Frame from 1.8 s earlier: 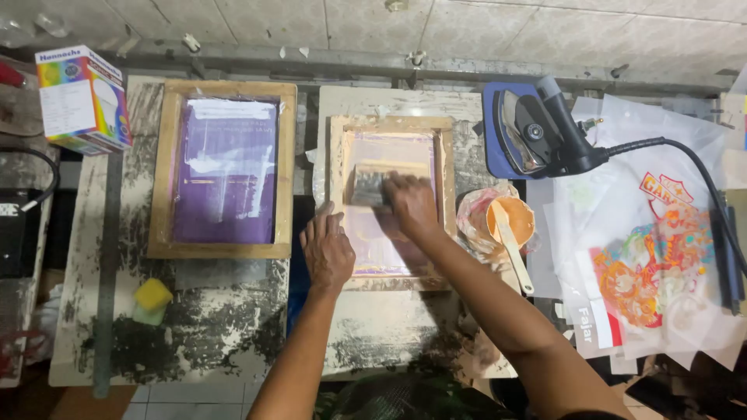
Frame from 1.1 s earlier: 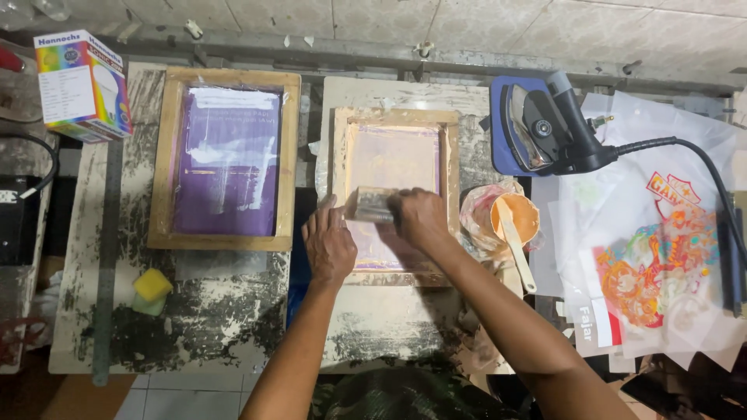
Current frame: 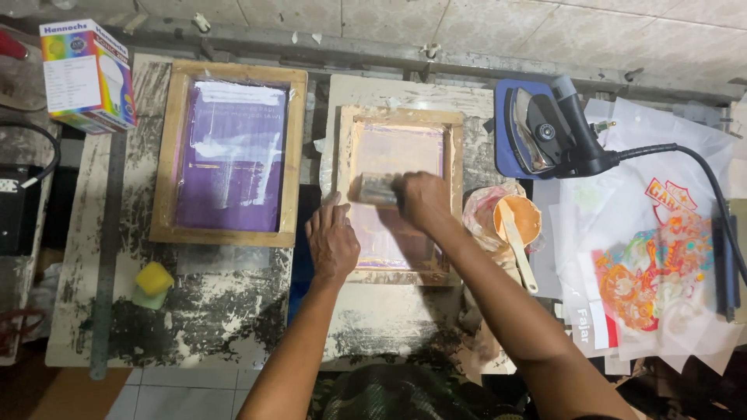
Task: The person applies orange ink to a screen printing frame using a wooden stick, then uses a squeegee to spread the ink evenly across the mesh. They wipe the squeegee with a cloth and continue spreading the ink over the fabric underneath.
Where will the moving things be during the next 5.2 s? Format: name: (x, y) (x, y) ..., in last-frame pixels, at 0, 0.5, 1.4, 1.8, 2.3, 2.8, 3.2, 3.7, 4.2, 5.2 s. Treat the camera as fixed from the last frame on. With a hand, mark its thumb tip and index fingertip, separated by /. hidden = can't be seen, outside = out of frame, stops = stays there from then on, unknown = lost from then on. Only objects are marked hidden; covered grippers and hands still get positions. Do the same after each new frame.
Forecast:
dark-handled squeegee: (388, 190) (389, 174) (387, 213) (390, 197) (386, 177) (390, 161) (392, 166) (387, 217) (388, 197) (399, 174)
right hand: (404, 203)/(405, 200) (396, 179)/(391, 174) (408, 224)/(408, 219) (395, 207)/(394, 204) (405, 190)/(405, 184) (396, 173)/(398, 171) (406, 173)/(402, 172) (405, 240)/(405, 229) (396, 204)/(395, 207) (411, 184)/(414, 187)

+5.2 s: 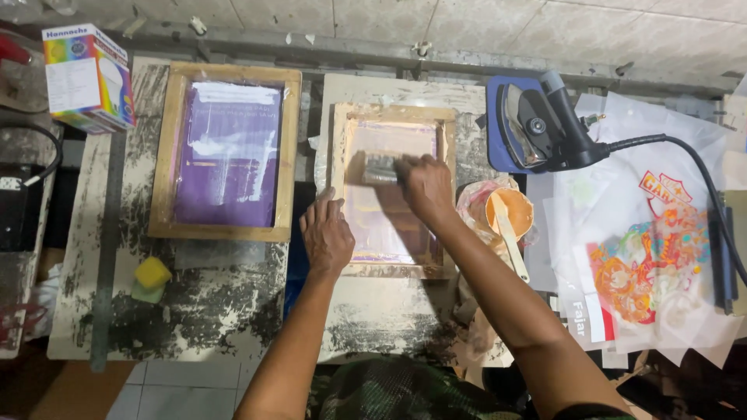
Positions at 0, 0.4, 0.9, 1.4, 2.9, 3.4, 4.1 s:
dark-handled squeegee: (390, 169) (386, 185) (375, 175) (393, 202) (387, 176) (388, 130) (404, 153)
right hand: (402, 179)/(404, 182) (401, 198)/(397, 191) (392, 189)/(395, 183) (413, 221)/(409, 209) (395, 189)/(391, 168) (395, 147)/(396, 127) (404, 170)/(412, 155)

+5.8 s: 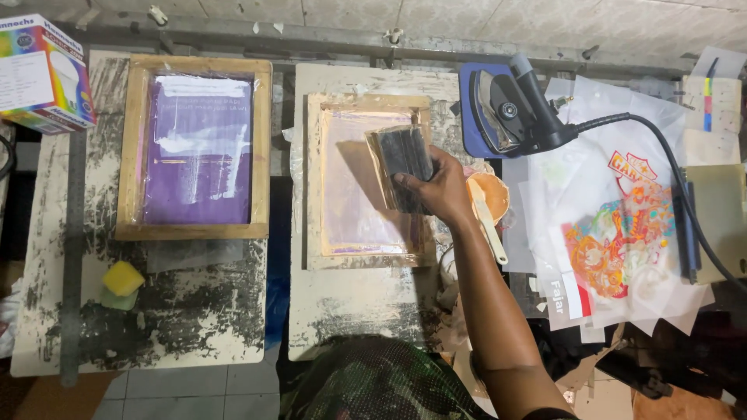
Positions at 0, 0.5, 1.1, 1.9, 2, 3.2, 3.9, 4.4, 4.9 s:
dark-handled squeegee: (400, 167) (400, 174) (392, 182) (340, 197) (334, 196) (318, 159) (309, 143) (322, 186) (342, 203)
wooden printing screen with orange ink: (369, 182) (369, 182) (369, 182) (369, 182) (369, 182) (364, 166) (361, 169) (369, 176) (369, 176)
right hand: (385, 181)/(400, 163) (387, 181)/(402, 164) (396, 179)/(403, 173) (419, 297)/(420, 263) (434, 281)/(438, 256) (359, 239)/(371, 234) (367, 251)/(372, 246) (376, 276)/(370, 261) (474, 246)/(498, 216)

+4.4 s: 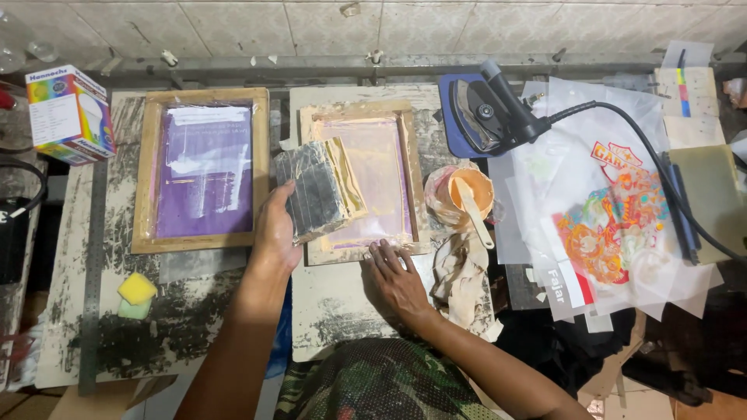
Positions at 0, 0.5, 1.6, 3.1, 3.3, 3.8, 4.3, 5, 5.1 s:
dark-handled squeegee: (319, 189) (337, 202) (345, 201) (341, 216) (340, 224) (334, 232) (329, 224) (324, 219) (325, 215)
flat wooden ink stick: (475, 212) (475, 212) (436, 240) (419, 196) (415, 184) (388, 174) (374, 178) (404, 198) (410, 189)
left hand: (287, 187)/(293, 189) (313, 197)/(307, 200) (328, 199)/(326, 192) (322, 211)/(309, 207) (321, 219)/(311, 213) (314, 229)/(306, 223) (310, 221)/(303, 216) (303, 214)/(295, 209) (303, 213)/(300, 207)
right hand: (376, 274)/(369, 261) (467, 238)/(487, 209) (469, 250)/(455, 247) (450, 210)/(442, 205) (444, 199)/(441, 195) (413, 206)/(410, 194) (392, 213)/(385, 200) (431, 241)/(423, 224) (444, 239)/(438, 219)

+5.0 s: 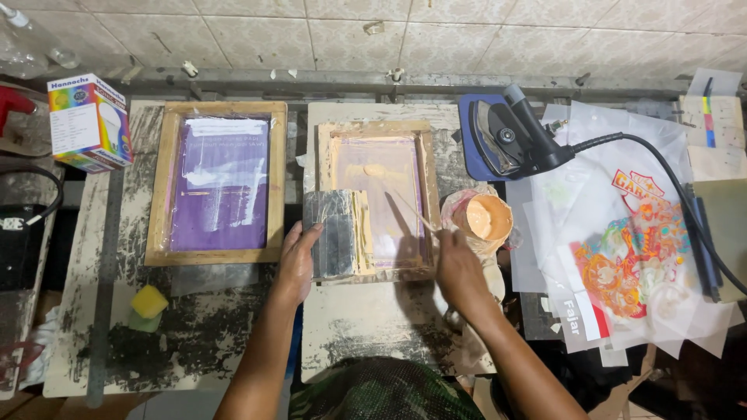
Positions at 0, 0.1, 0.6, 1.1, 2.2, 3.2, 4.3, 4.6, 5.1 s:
dark-handled squeegee: (337, 234) (339, 230) (343, 219) (346, 224) (345, 240) (342, 244) (342, 238) stops
flat wooden ink stick: (419, 217) (427, 210) (421, 262) (423, 243) (415, 207) (414, 193) (421, 198) (421, 195) (425, 191)
left hand: (317, 230)/(308, 222) (316, 229)/(313, 221) (322, 214)/(316, 206) (327, 217)/(310, 209) (320, 235)/(311, 225) (323, 239)/(305, 230) (325, 229)/(309, 223) (323, 229)/(308, 223) (319, 231)/(309, 225)
right hand: (444, 262)/(438, 244) (460, 263)/(454, 242) (461, 278)/(457, 278) (457, 257)/(450, 253) (449, 225)/(441, 215) (422, 221)/(426, 207) (436, 222)/(450, 206) (432, 220)/(424, 213) (433, 227)/(433, 212)

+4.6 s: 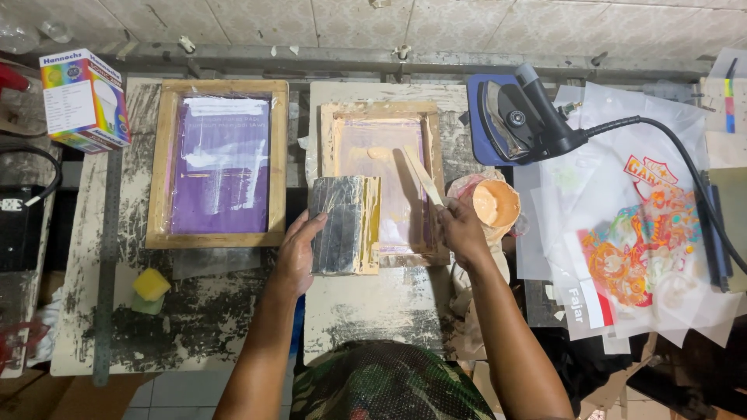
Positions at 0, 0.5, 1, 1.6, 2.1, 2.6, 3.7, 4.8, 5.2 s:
dark-handled squeegee: (345, 225) (344, 225) (342, 226) (345, 222) (339, 219) (340, 219) (330, 236) (327, 228) (331, 242)
flat wooden ink stick: (426, 183) (430, 179) (413, 179) (412, 196) (431, 210) (410, 256) (403, 202) (414, 208) (405, 204)
left hand: (325, 217)/(310, 211) (322, 219)/(312, 212) (318, 223)/(314, 215) (324, 223)/(323, 212) (311, 222)/(318, 218) (332, 206)/(341, 217) (320, 229)/(331, 234) (297, 230)/(308, 224) (314, 236)/(329, 234)
right hand: (436, 208)/(429, 202) (438, 216)/(438, 200) (417, 221)/(415, 194) (421, 238)/(410, 216) (455, 247)/(446, 235) (447, 276)/(435, 260) (423, 229)/(423, 214) (427, 249)/(419, 230) (414, 243)/(408, 224)

